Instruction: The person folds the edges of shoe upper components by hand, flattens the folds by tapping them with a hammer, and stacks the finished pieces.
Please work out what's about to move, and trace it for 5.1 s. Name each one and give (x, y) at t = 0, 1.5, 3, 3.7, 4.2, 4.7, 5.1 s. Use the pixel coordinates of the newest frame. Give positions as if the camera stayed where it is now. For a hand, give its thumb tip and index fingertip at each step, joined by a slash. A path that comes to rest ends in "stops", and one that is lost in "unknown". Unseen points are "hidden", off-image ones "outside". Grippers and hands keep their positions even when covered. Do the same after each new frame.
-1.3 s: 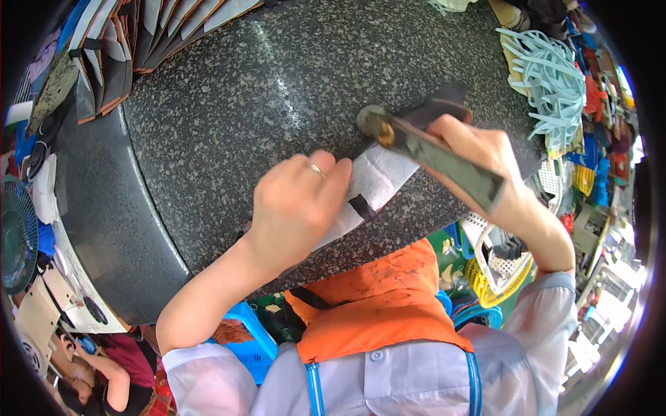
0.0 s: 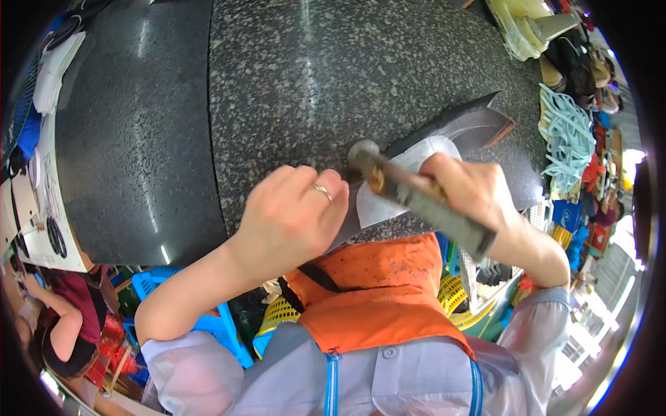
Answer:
hammer with wooden handle: (411, 193) (490, 48) (507, 78) stops
grey shoe upper with white patch: (404, 182) (411, 157) hidden hidden hidden outside outside
stack of grey shoe uppers: hidden hidden (480, 226) (490, 227) (543, 276) (610, 237) (88, 149)
grey shoe upper with white patch: hidden hidden (506, 270) (475, 272) (503, 310) (474, 344) (190, 273)
left hand: (324, 198)/(333, 190) (392, 208)/(408, 145) (477, 278)/(494, 270) (468, 251)/(473, 252) (505, 277)/(514, 280) (445, 313)/(474, 309) (184, 259)/(163, 244)
right hand: (416, 204)/(426, 181) (489, 69)/(493, 41) (519, 242)/(520, 244) (502, 248)/(510, 253) (567, 308)/(571, 311) unknown

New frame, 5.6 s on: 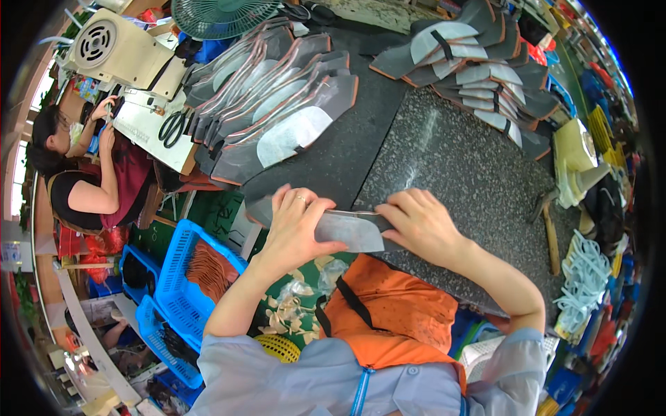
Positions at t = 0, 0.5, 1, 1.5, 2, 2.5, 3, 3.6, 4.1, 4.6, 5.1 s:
hammer with wooden handle: (547, 218) (547, 218) (547, 218) (511, 266) (503, 263) (487, 266) (521, 257) (521, 251) (500, 255) (482, 251) (457, 248)
grey shoe upper with white patch: (343, 229) (432, 253) (446, 256) (454, 251) (452, 254) (447, 257) (484, 244) (490, 245) (475, 244) (464, 243) (454, 241)
left hand: (341, 245)/(336, 205) (393, 226)/(388, 220) (471, 245)/(473, 238) (469, 246)/(479, 242) (463, 251)/(467, 248) (443, 251)/(452, 244) (486, 228)/(481, 221) (469, 240)/(479, 235) (447, 236)/(462, 229) (428, 231)/(439, 230) (393, 231)/(408, 229)
right hand: (390, 232)/(386, 209) (485, 248)/(484, 245) (533, 242)/(541, 230) (519, 283)/(523, 268) (504, 274)/(513, 267) (491, 276)/(502, 269) (521, 267)/(526, 263) (516, 263)/(525, 254) (500, 265)/(510, 256) (480, 263)/(492, 256) (458, 258)/(471, 249)

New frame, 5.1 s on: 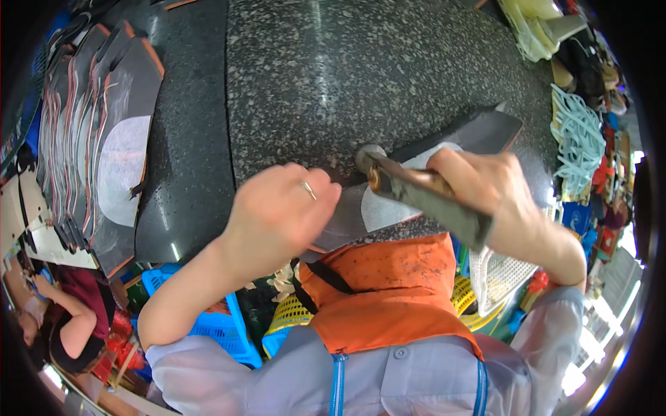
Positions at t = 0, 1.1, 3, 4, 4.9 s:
hammer with wooden handle: (418, 192) (512, 96) (378, 184) (485, 164) (488, 172)
grey shoe upper with white patch: (411, 187) (427, 171) outside stops
grey shoe upper with white patch: (123, 166) (123, 166) (286, 188) (368, 201) (383, 199)
left hand: (313, 203)/(332, 190) (400, 210)/(418, 134) (302, 142)/(309, 130) (435, 205)/(427, 167) (442, 156)/(439, 144)
right hand: (426, 198)/(441, 184) (490, 108)/(494, 93) (404, 167)/(403, 157) (477, 186)/(485, 171) (499, 184)/(503, 178)

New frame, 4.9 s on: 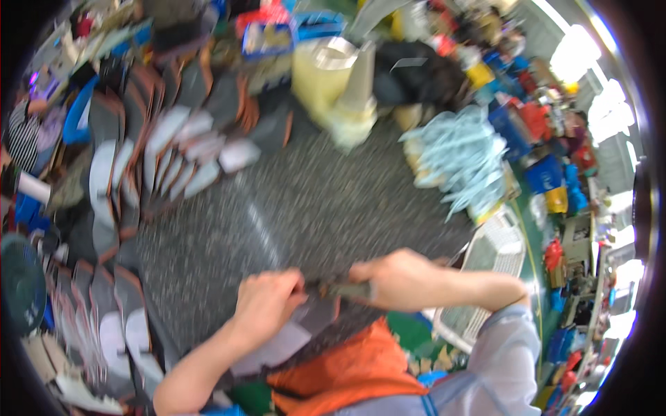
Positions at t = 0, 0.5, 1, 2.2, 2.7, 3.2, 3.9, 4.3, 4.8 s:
hammer with wooden handle: (346, 290) (344, 295) (358, 283) (336, 290) (343, 280) (334, 287) stops
grey shoe upper with white patch: (283, 341) (283, 348) (284, 341) (293, 340) (290, 329) (289, 331) (291, 337) stops
left hand: (303, 298)/(296, 291) (300, 300)/(299, 295) (293, 306)/(298, 297) (295, 316)/(296, 312) (289, 307)/(287, 300) (261, 345)/(254, 340) (270, 326)/(264, 302) (289, 307)/(283, 295) (288, 310)/(287, 301)
right hand: (361, 293)/(367, 283) (353, 302)/(360, 288) (361, 293)/(368, 285) (355, 293)/(353, 284) (354, 282)/(360, 270) (347, 289)/(356, 279) stops

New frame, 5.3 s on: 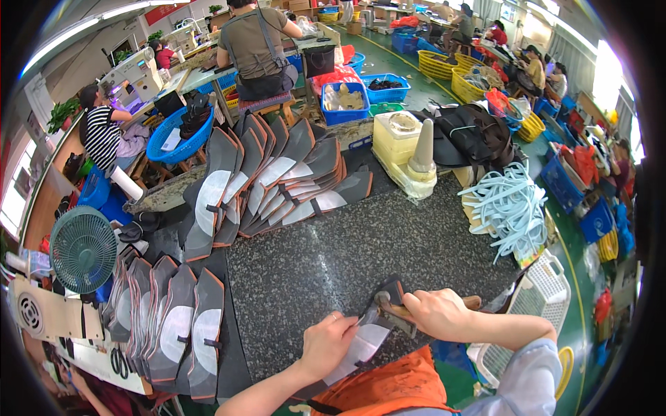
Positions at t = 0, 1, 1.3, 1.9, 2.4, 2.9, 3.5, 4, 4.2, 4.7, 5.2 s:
hammer with wooden handle: (398, 312) (397, 308) (398, 297) (407, 298) (387, 322) (373, 337) (364, 347) (373, 335) (369, 351) (363, 347) (358, 358)
grey shoe upper with white patch: (355, 347) (357, 342) (361, 335) (366, 322) (365, 325) (355, 334) (353, 342) (369, 318) (369, 317) (363, 317) (367, 313)
left hand: (355, 326)/(356, 319) (352, 333)/(356, 319) (357, 327)/(357, 320) (350, 324)/(358, 308) (343, 332)/(349, 317) (331, 346)/(332, 339) (318, 361)/(316, 361) (334, 351)/(335, 346) (324, 355)/(322, 351) (313, 365)/(312, 357) (317, 372)/(315, 359)
right hand: (404, 317)/(416, 307) (401, 315)/(406, 302) (400, 314)/(403, 301) (400, 306)/(403, 295) (391, 317)/(394, 307) (371, 336)/(377, 324) (365, 351)/(370, 337) (376, 341)/(350, 330) (371, 347)/(367, 337) (363, 352)/(366, 341) (352, 359)/(360, 347)

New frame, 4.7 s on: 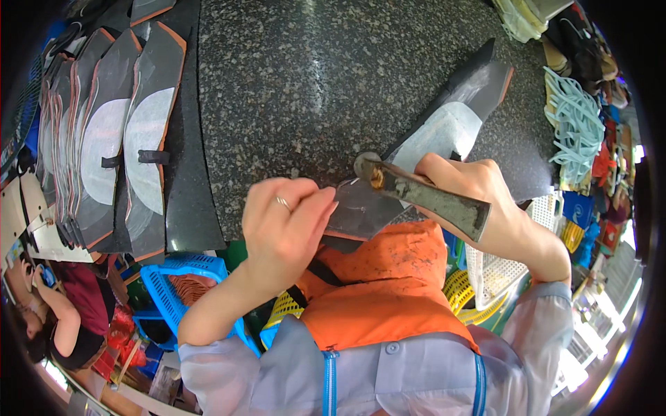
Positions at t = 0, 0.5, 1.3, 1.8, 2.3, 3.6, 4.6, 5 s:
hammer with wooden handle: (418, 193) (406, 209) (518, 109) (507, 98) (493, 100) (462, 115) (433, 163) (479, 171)
grey shoe upper with white patch: (149, 146) (149, 146) (149, 146) (149, 146) (149, 146) (190, 151) (345, 217) (382, 207)
left hand: (322, 202)/(327, 191) (325, 216)/(330, 195) unknown
right hand: (415, 202)/(427, 186) (393, 208)/(416, 194) (500, 115)/(516, 97) (493, 107)/(504, 82) (481, 117)/(499, 88) (460, 134)/(468, 106) (438, 173)/(436, 155) (480, 170)/(486, 158)

